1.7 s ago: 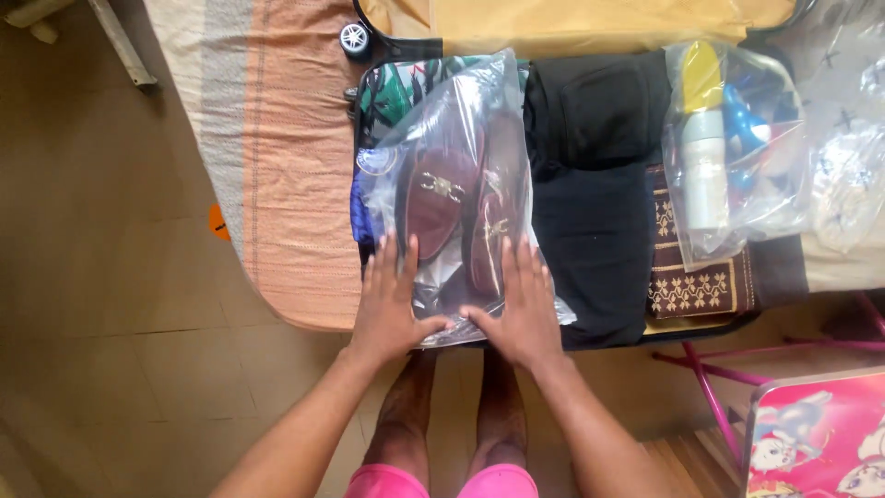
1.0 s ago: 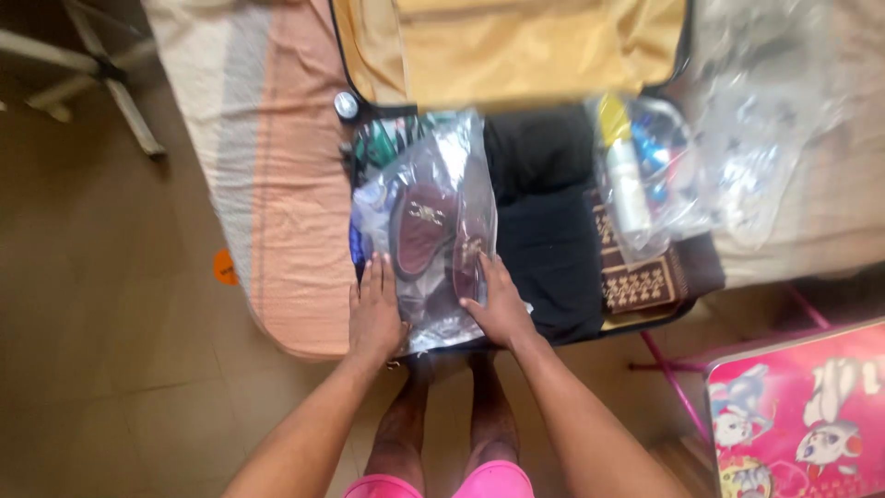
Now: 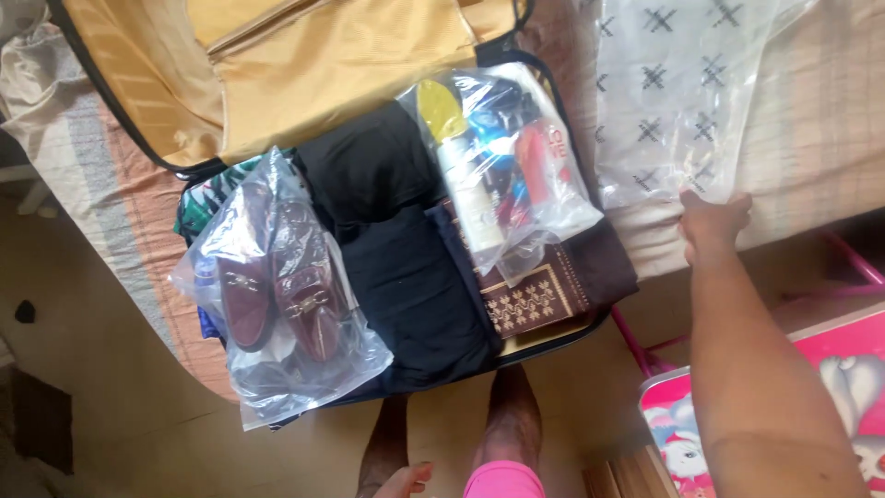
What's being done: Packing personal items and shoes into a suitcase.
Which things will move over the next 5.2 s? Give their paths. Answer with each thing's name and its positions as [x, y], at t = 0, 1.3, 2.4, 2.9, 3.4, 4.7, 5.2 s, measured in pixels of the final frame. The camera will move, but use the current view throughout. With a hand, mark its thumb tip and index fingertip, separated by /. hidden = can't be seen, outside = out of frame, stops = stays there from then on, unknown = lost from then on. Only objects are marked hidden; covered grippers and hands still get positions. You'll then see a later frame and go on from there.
frosted zip bag with black cross marks: [673, 90] outside outside outside outside outside outside
left hand: [427, 465]/[427, 467] outside outside outside outside outside outside
right hand: [687, 196]/[730, 196] outside outside outside unknown

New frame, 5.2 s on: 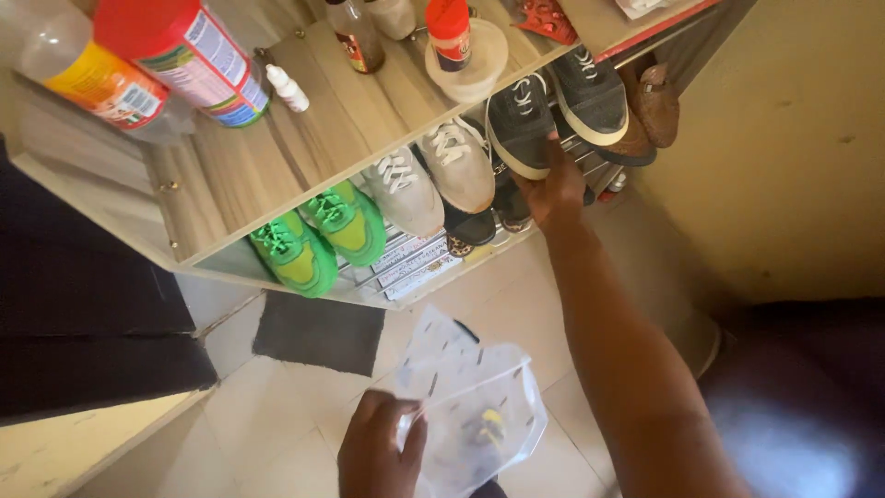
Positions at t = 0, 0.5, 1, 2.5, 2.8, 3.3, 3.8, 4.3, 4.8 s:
frosted zip bag with black cross marks: [467, 408] [488, 378] [510, 388] [469, 416] [459, 384] [415, 388] [463, 425] outside outside
black sneaker with white sole: [521, 127] [640, 232] outside [470, 450] [462, 394] [407, 387] [448, 466] outside outside
black sneaker with white sole: [590, 94] [590, 94] [590, 94] [590, 94] [588, 99] [643, 164] outside outside outside
left hand: [423, 424]/[417, 407] [438, 363]/[432, 358] [441, 378]/[441, 378] [394, 421]/[393, 418] [400, 412]/[399, 408] [392, 403]/[374, 407] [441, 435]/[409, 434] outside outside
right hand: [553, 141]/[542, 141] [626, 271]/[628, 259] [679, 491]/[674, 452] [500, 435]/[467, 406] [614, 137]/[594, 144] [662, 226]/[664, 216] outside outside outside

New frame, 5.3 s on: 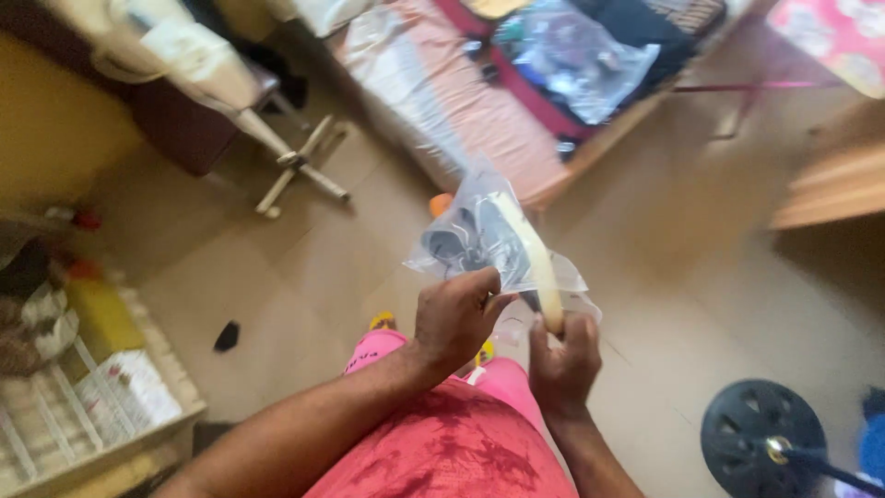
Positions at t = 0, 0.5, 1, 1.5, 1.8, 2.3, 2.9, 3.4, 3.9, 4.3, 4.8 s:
frosted zip bag with black cross marks: [491, 249] [609, 274] [639, 151] [733, 6] outside outside outside outside outside outside outside
black sneaker with white sole: [454, 249] [617, 254] [670, 79] outside outside outside hidden hidden hidden hidden hidden
black sneaker with white sole: [519, 256] [612, 284] [641, 173] [728, 25] outside outside hidden hidden hidden outside outside
left hand: [515, 300]/[488, 302] [711, 324]/[693, 309] [798, 141]/[763, 135] outside outside outside outside outside outside outside outside
right hand: [535, 316]/[551, 326] [609, 334]/[611, 326] [633, 241]/[621, 239] [695, 89]/[681, 90] outside/[739, 6] outside outside outside outside outside outside/[721, 27]

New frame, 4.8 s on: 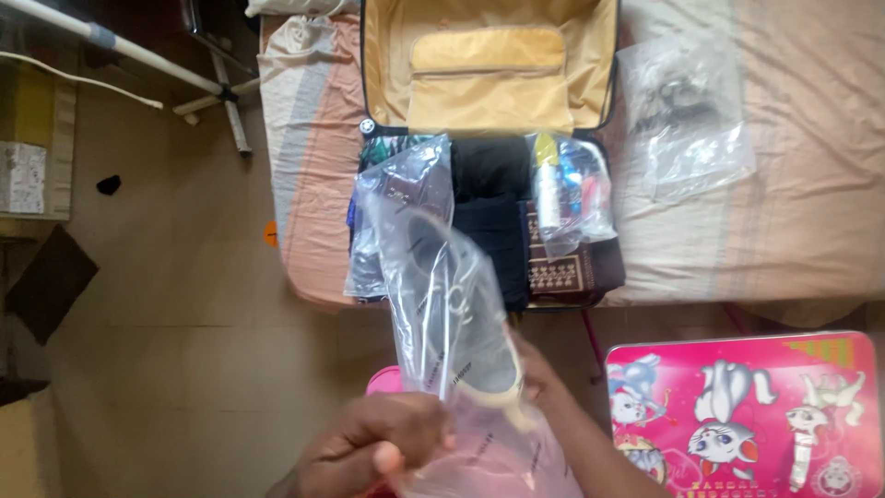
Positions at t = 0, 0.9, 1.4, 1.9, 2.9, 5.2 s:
frosted zip bag with black cross marks: [456, 346] [475, 345] [480, 273] [481, 210] [487, 205] [489, 215]
black sneaker with white sole: hidden [459, 326] [465, 240] [465, 181] [472, 179] hidden
black sneaker with white sole: [463, 311] [511, 333] [512, 252] [510, 188] [515, 180] hidden
left hand: [385, 452]/[390, 466] [435, 275]/[468, 287] [452, 236]/[457, 235] [479, 193]/[453, 163] [493, 229]/[468, 177] [160, 496]/[158, 472]
right hand: [500, 340]/[487, 325] [517, 333]/[512, 317] [520, 250]/[531, 238] [510, 199]/[528, 168] [478, 243]/[508, 198] [92, 492]/[73, 485]

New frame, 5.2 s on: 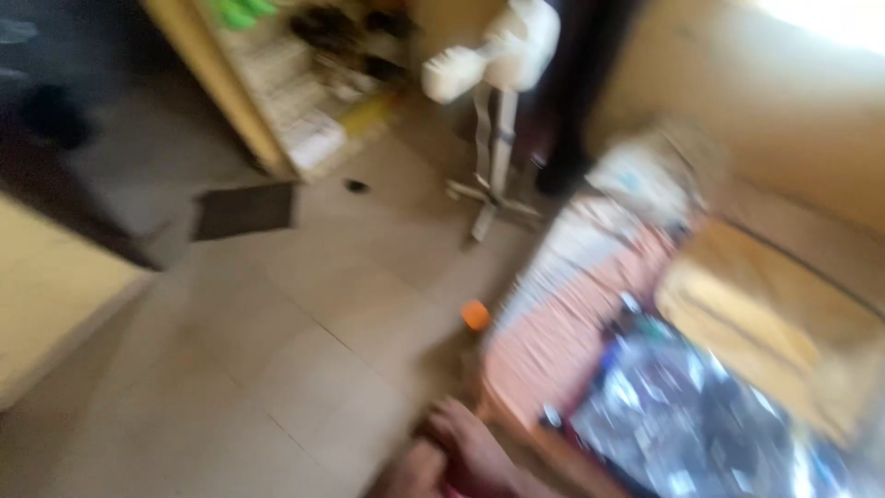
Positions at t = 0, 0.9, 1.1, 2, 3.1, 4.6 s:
clear zip bag with black lettering: outside outside outside outside [510, 438] [246, 151]
left hand: outside/[439, 473] outside outside outside [434, 457]/[436, 444] [224, 164]/[229, 161]
right hand: [430, 454]/[419, 433] outside outside outside outside/[537, 464] [268, 143]/[262, 142]

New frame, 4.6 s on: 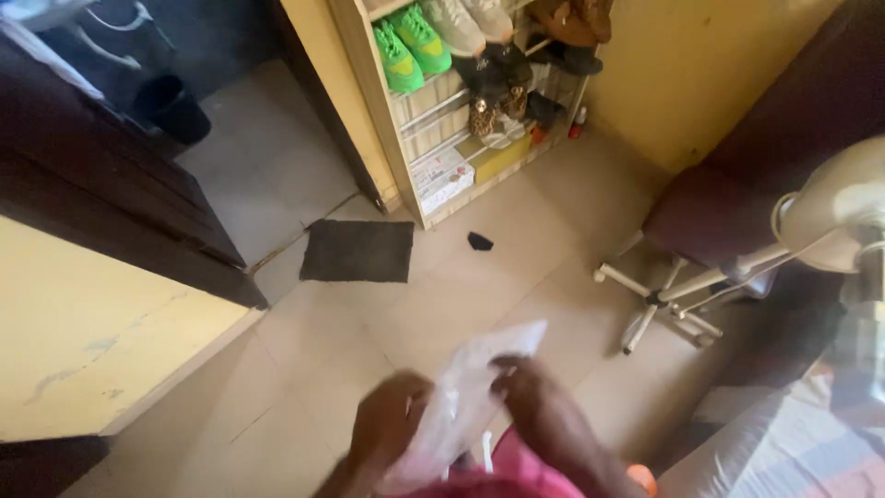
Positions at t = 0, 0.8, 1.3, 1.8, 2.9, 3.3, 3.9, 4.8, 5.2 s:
clear zip bag with black lettering: [463, 394] [456, 167] [468, 101] [472, 83] [462, 91] [466, 97] [460, 94] [463, 102] [435, 98]
beige lace-up sneaker: [454, 24] [454, 24] [454, 24] [459, 51] [491, 33] [472, 43] [473, 44] [509, 110] [496, 136]
beige lace-up sneaker: [489, 17] [489, 17] [489, 17] [489, 17] [526, 15] outside outside stops
left hand: [426, 402]/[429, 389] [438, 182]/[437, 185] [449, 123]/[447, 132] [448, 101]/[444, 103] [443, 101]/[442, 103] [440, 107]/[440, 108] [440, 105]/[441, 109] [438, 118]/[437, 128] [457, 115]/[458, 117]
right hand: [504, 403]/[495, 399] [484, 126]/[475, 111] [481, 96]/[480, 91] [439, 15]/outside [486, 14]/outside [447, 12]/outside [485, 41]/[487, 48] [549, 92]/[555, 99] [526, 127]/[536, 134]

